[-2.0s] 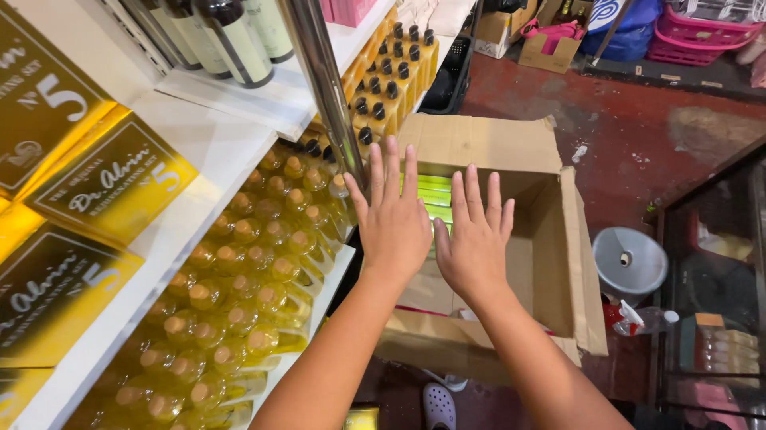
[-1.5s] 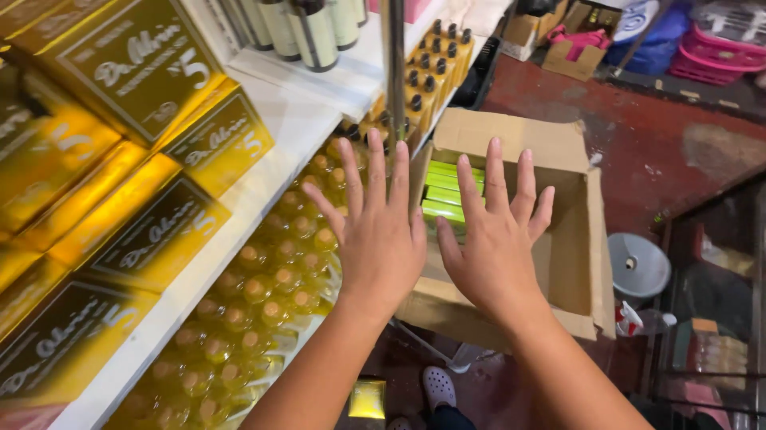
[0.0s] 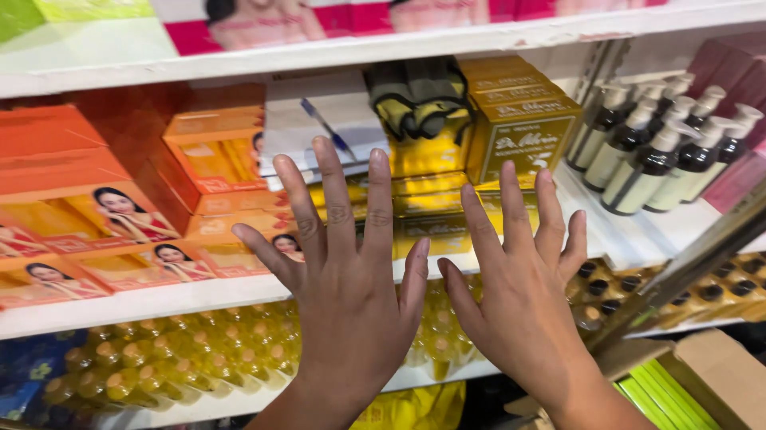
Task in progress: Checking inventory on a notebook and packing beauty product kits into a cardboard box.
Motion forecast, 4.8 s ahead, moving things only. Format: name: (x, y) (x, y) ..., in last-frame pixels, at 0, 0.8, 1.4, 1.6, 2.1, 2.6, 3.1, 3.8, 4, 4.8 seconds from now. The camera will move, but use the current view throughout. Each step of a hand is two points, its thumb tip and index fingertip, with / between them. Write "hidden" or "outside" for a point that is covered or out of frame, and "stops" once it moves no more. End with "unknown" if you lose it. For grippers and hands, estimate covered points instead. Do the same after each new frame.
left hand: (426, 245)/(377, 159) (57, 64)/outside outside outside outside outside outside outside outside outside
right hand: (444, 270)/(465, 191) (70, 110)/outside outside outside outside outside outside outside outside outside

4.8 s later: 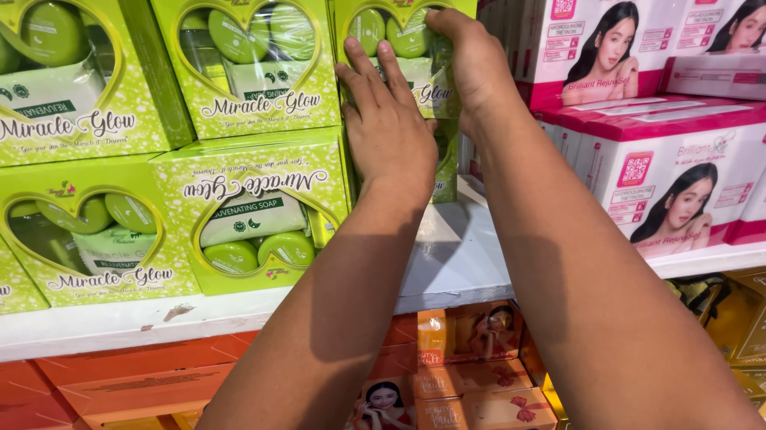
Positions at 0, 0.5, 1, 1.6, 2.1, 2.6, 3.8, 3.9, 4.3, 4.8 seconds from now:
pair of green Miracle Glow kit boxes: (405, 50) (412, 48) (463, 49) (456, 102) (457, 149) (608, 240) hidden hidden hidden hidden
left hand: (429, 120)/(378, 44) (428, 120)/(378, 37) (421, 42)/(370, 3) (357, 70)/(382, 61) (331, 126)/(371, 125) (430, 185)/(421, 193) outside outside outside outside
right hand: (435, 11)/(412, 20) (433, 4)/(417, 18) (463, 34)/(529, 17) (449, 125)/(548, 83) (442, 209)/(572, 144) (620, 289)/(729, 201) outside unknown

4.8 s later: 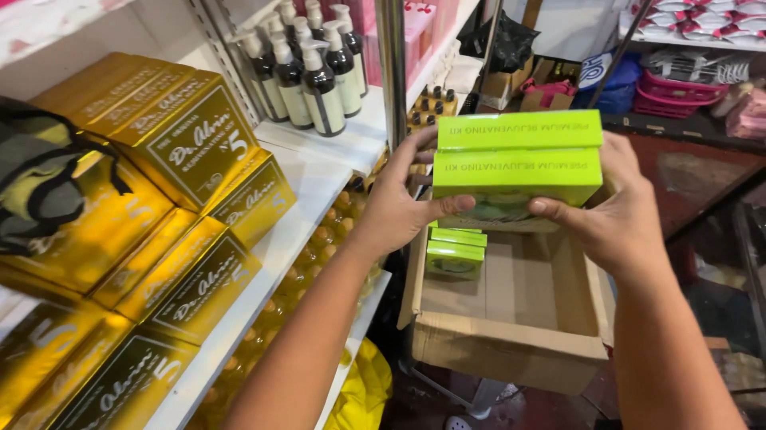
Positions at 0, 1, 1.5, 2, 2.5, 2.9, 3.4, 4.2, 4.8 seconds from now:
pair of green Miracle Glow kit boxes: (517, 167) (491, 233) (484, 252) (488, 257) (428, 278) stops
left hand: (473, 204)/(441, 127) (457, 250)/(464, 220) (463, 252)/(455, 235) (472, 258)/(466, 244) (485, 252)/(481, 212) (469, 253)/(456, 207) (391, 272)/(365, 217) (188, 343)/(80, 316) (205, 324)/(92, 302)
right hand: (529, 206)/(558, 145) (502, 262)/(511, 219) (499, 282)/(504, 244) (504, 284)/(504, 248) (494, 269)/(505, 226) (476, 278)/(498, 233) (405, 279)/(414, 220) (213, 334)/(172, 268) (220, 325)/(172, 266)

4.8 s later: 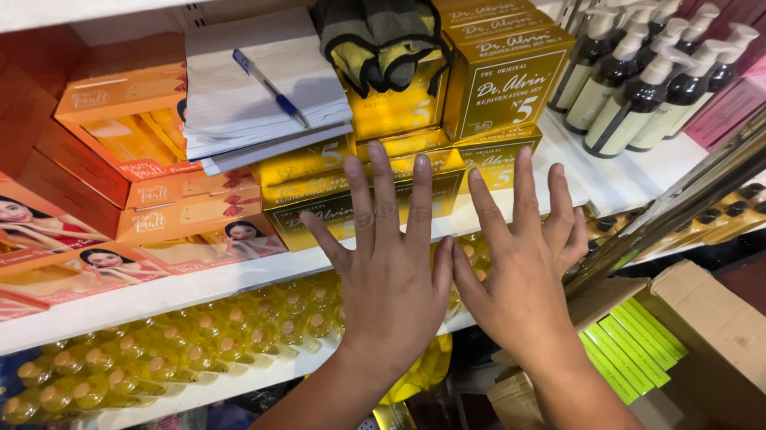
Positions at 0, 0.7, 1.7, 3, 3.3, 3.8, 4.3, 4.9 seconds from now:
left hand: (452, 240)/(420, 163) (359, 186)/(316, 96) unknown
right hand: (452, 249)/(470, 178) (373, 201)/(407, 106) unknown

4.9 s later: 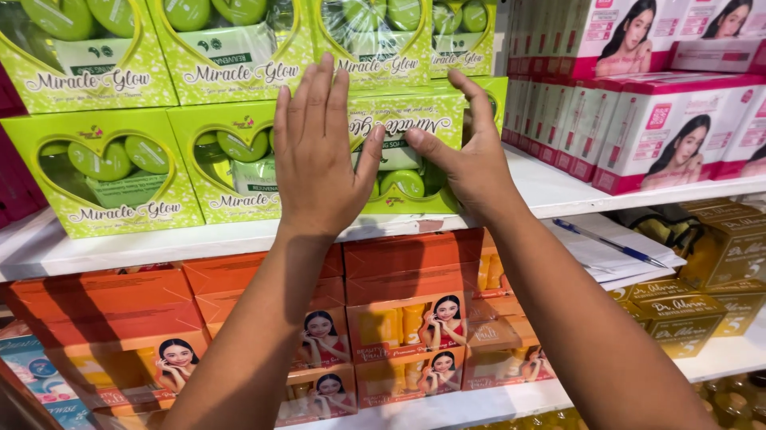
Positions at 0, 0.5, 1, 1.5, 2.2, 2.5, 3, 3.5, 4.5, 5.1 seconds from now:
bunch of green Miracle Glow kit boxes: (393, 155) (514, 156) (635, 183) (746, 235) outside outside outside outside outside outside
left hand: (379, 128)/(341, 69) (496, 165)/(424, 97) (595, 173)/(523, 114) (684, 216)/(651, 161) outside/(764, 225) outside outside outside outside outside
right hand: (410, 135)/(448, 72) (551, 132)/(587, 84) (697, 192)/outside outside outside outside outside outside outside outside

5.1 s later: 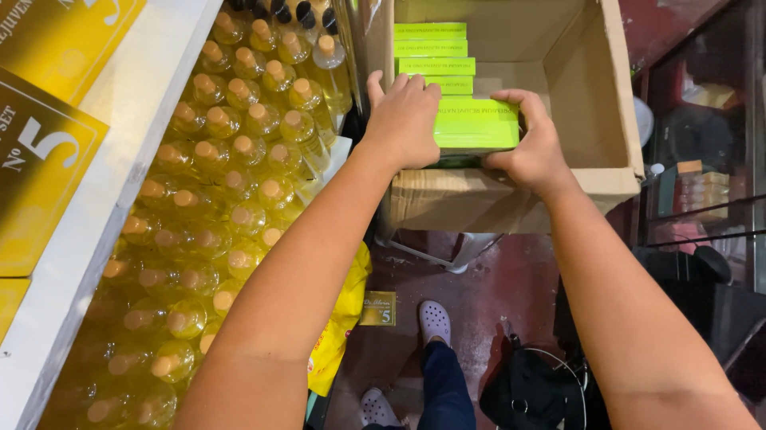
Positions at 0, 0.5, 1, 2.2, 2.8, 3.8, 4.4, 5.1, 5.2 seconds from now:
bunch of green Miracle Glow kit boxes: (469, 127) (498, 126) (510, 126) (433, 157) (426, 154) (426, 154) hidden hidden hidden
left hand: (427, 140)/(429, 103) (446, 135)/(469, 90) (467, 153)/(474, 101) (422, 155)/(422, 91) (432, 142)/(413, 85) unknown
right hand: (484, 164)/(495, 98) (519, 150)/(538, 92) (534, 151)/(548, 88) (446, 156)/(445, 140) (448, 145)/(469, 99) unknown

